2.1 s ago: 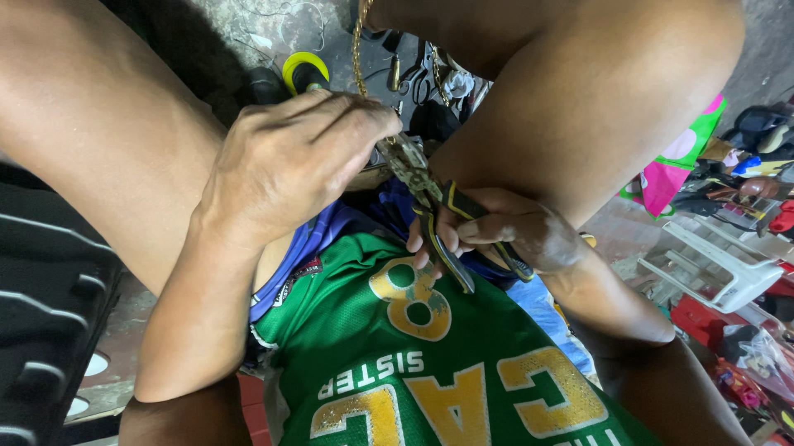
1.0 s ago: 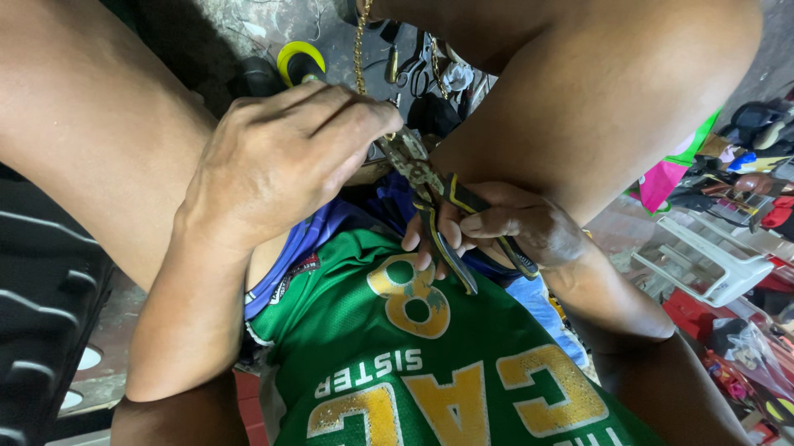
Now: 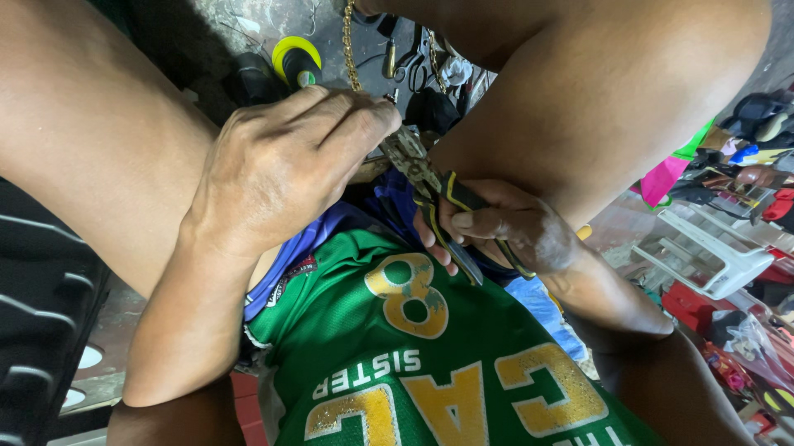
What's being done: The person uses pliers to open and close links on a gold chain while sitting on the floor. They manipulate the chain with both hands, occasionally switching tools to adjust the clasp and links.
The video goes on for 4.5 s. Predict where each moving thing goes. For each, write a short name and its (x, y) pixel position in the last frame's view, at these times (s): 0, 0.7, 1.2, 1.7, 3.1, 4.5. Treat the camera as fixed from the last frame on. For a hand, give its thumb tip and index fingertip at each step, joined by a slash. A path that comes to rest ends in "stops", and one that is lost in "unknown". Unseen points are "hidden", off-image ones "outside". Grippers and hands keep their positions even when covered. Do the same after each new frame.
pliers with black and yellow handles: (433, 190) (421, 231) (701, 88) hidden hidden hidden
gold chain with black leather strap: (354, 77) (359, 123) (333, 10) (326, 2) (342, 32) (388, 56)
left hand: (370, 124)/(386, 104) (373, 153)/(385, 136) (321, 20)/outside outside (287, 54)/(257, 30) (350, 95)/(334, 68)
right hand: (463, 223)/(448, 228) (462, 233)/(432, 222) (677, 117)/(652, 119) (548, 54)/(554, 51) (379, 48)/(377, 18) (402, 49)/(420, 20)

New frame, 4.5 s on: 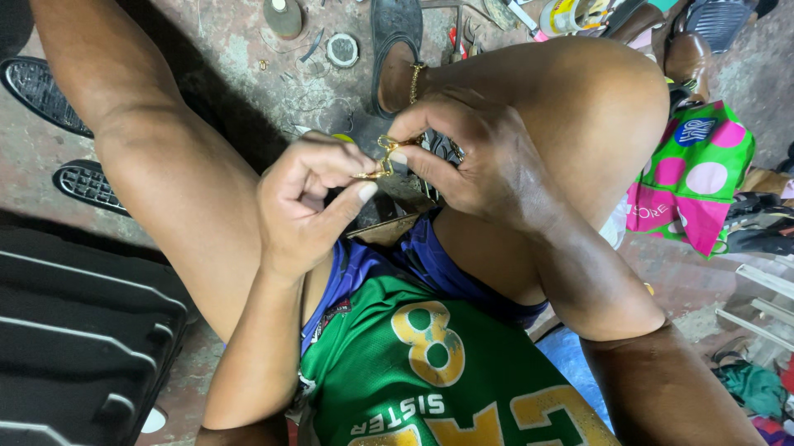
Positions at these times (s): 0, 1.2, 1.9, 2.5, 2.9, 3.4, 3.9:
left hand: (363, 183)/(350, 168) (375, 159)/(372, 150) (381, 157)/(378, 142) (377, 164)/(369, 144) (366, 165)/(352, 148) (362, 164)/(344, 149) (379, 164)/(363, 142)
right hand: (396, 151)/(406, 132) (397, 164)/(403, 147) (392, 157)/(409, 140) (403, 149)/(416, 130) (409, 148)/(423, 129) (407, 157)/(419, 133) (405, 160)/(411, 127)

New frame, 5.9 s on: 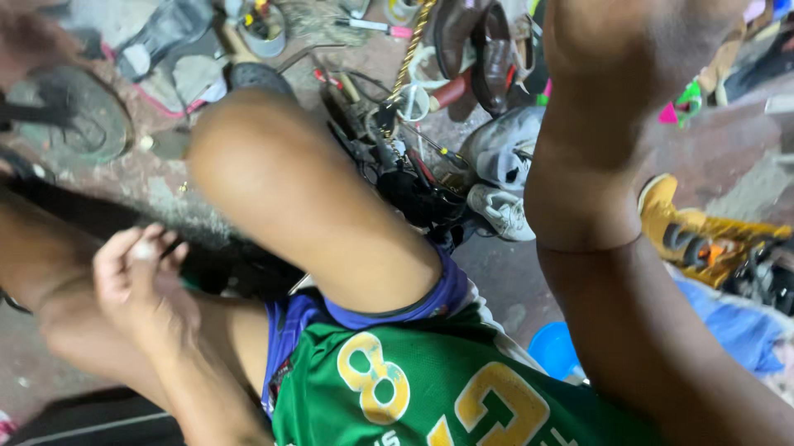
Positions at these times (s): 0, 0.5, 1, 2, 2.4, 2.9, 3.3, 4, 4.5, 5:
gold chain with black leather strap: hidden hidden (510, 80) (527, 82) (601, 61) (585, 56) (339, 179) (301, 179) (298, 167) (440, 73)
left hand: (142, 242)/(131, 234) (380, 149)/(358, 85) (455, 88)/(474, 86) (473, 168)/(465, 124) (488, 141)/(484, 115) (388, 115)/(428, 126) (161, 128)/(225, 118) (275, 253)/(272, 210) (284, 249)/(280, 226) (106, 307)/(122, 293)

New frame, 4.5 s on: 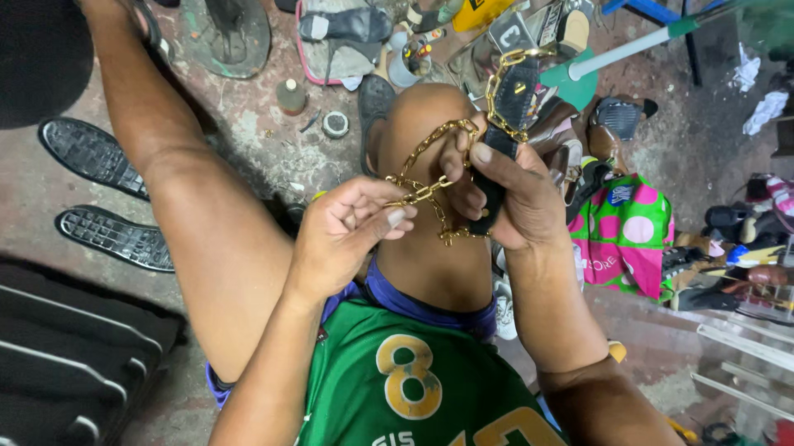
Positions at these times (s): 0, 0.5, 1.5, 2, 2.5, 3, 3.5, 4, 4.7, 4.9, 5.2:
gold chain with black leather strap: (478, 161) (619, 164) (611, 158) (637, 141) (605, 56) (454, 100) (458, 97) (448, 90) (439, 94) (421, 101) (426, 100)
left hand: (397, 214)/(403, 195) (173, 166)/(191, 163) (163, 166)/(152, 153) (206, 168)/(202, 148) (291, 129)/(281, 104) (353, 145)/(394, 135) (357, 176)/(369, 134) (343, 165)/(340, 129) (357, 181)/(343, 133) (389, 190)/(374, 132) (377, 187)/(359, 137)
right hand: (484, 151)/(471, 145) (724, 116)/(699, 111) (636, 141)/(620, 140) (687, 116)/(653, 120) outside (471, 14)/(446, 32) (510, 2)/(497, 29) outside/(485, 28) (473, 12)/(450, 30) (446, 20)/(420, 45) (449, 16)/(422, 49)

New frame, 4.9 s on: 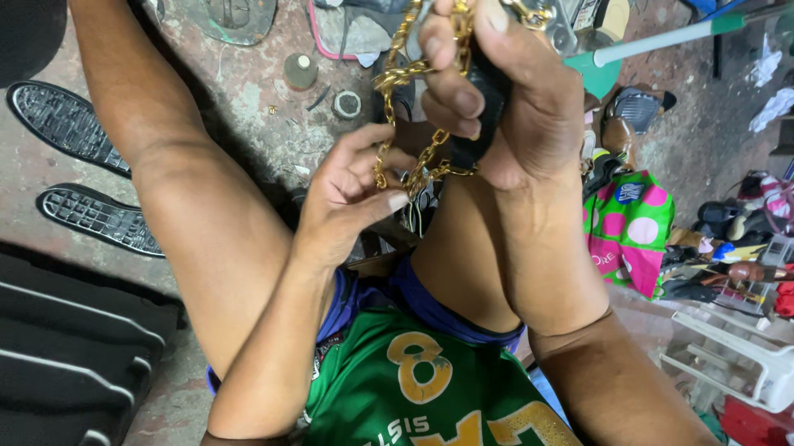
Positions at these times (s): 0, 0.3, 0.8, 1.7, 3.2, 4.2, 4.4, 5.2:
gold chain with black leather strap: (453, 105) (460, 104) (436, 112) (435, 113) (441, 105) (423, 109) (411, 111) (420, 126)
left hand: (400, 198)/(388, 129) (388, 194)/(371, 133) (371, 189)/(347, 135) (371, 183)/(370, 169) (341, 99)/(350, 94) (289, 119)/(230, 111) (311, 121)/(247, 112) (361, 162)/(318, 141)
right hand: (507, 15)/(469, 41) (510, 10)/(470, 47) (459, 34)/(418, 45) (448, 24)/(414, 30) (417, 153)/(376, 100) (400, 161)/(387, 138) (383, 169)/(374, 136) (404, 159)/(402, 127)

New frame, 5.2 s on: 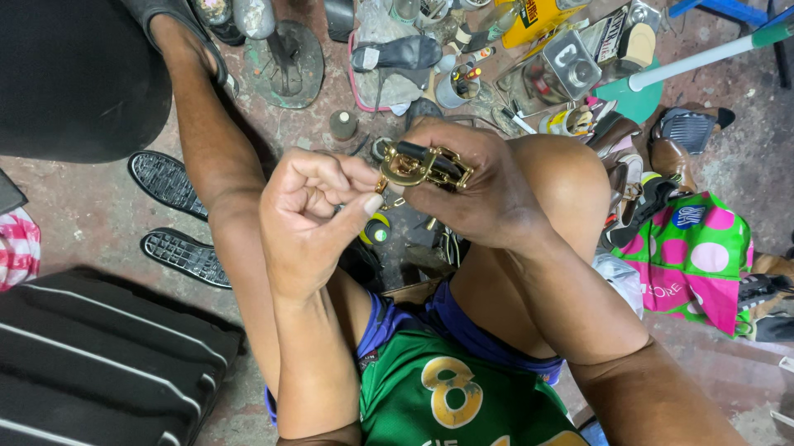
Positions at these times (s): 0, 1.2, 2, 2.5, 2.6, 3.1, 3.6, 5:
gold chain with black leather strap: (416, 167) (425, 155) (414, 151) (410, 150) (410, 153) (422, 145) (423, 146) (421, 158)
left hand: (372, 199)/(337, 185) (354, 180)/(315, 188) (360, 181)/(325, 192) (368, 177)/(336, 185) (366, 176)/(336, 186) (384, 182)/(350, 187) (375, 180)/(341, 182) (381, 184)/(347, 185)
right hand: (405, 194)/(400, 169) (391, 179)/(405, 154) (400, 170)/(391, 153) (381, 181)/(395, 157) (381, 182)/(392, 155) (398, 161)/(405, 160) (402, 160)/(403, 159) (404, 174)/(412, 157)

